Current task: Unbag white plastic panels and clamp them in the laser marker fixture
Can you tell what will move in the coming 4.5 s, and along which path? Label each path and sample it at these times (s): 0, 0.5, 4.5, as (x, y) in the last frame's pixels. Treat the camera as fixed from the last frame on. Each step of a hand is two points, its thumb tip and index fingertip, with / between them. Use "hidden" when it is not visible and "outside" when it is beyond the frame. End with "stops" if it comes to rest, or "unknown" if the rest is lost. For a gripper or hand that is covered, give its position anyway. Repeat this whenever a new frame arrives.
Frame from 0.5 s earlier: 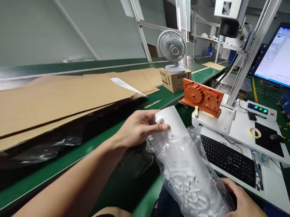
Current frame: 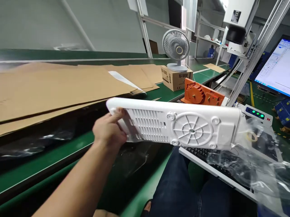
white plastic vented panel: (196, 120) (202, 88) (196, 99)

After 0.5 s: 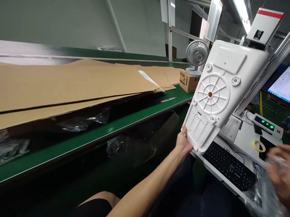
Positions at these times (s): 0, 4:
white plastic vented panel: (217, 93) (210, 103)
left hand: (186, 124)/(193, 123) (189, 97)/(178, 89)

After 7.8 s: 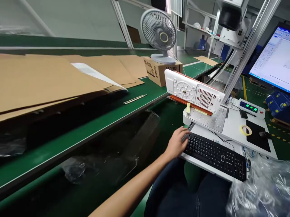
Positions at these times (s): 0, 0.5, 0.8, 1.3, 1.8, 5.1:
clear plastic bag: hidden outside outside outside (233, 215) (218, 184)
left hand: (187, 137)/(190, 133) (212, 158)/(214, 153) (225, 165)/(224, 155) (225, 177)/(231, 164) (225, 207)/(228, 198) unknown

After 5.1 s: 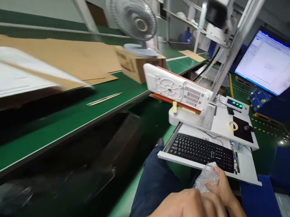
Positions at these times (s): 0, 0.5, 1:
clear plastic bag: (208, 180) (214, 169) (220, 145)
right hand: (205, 182)/(207, 171) (215, 166)/(220, 144) (222, 128)/(225, 137)

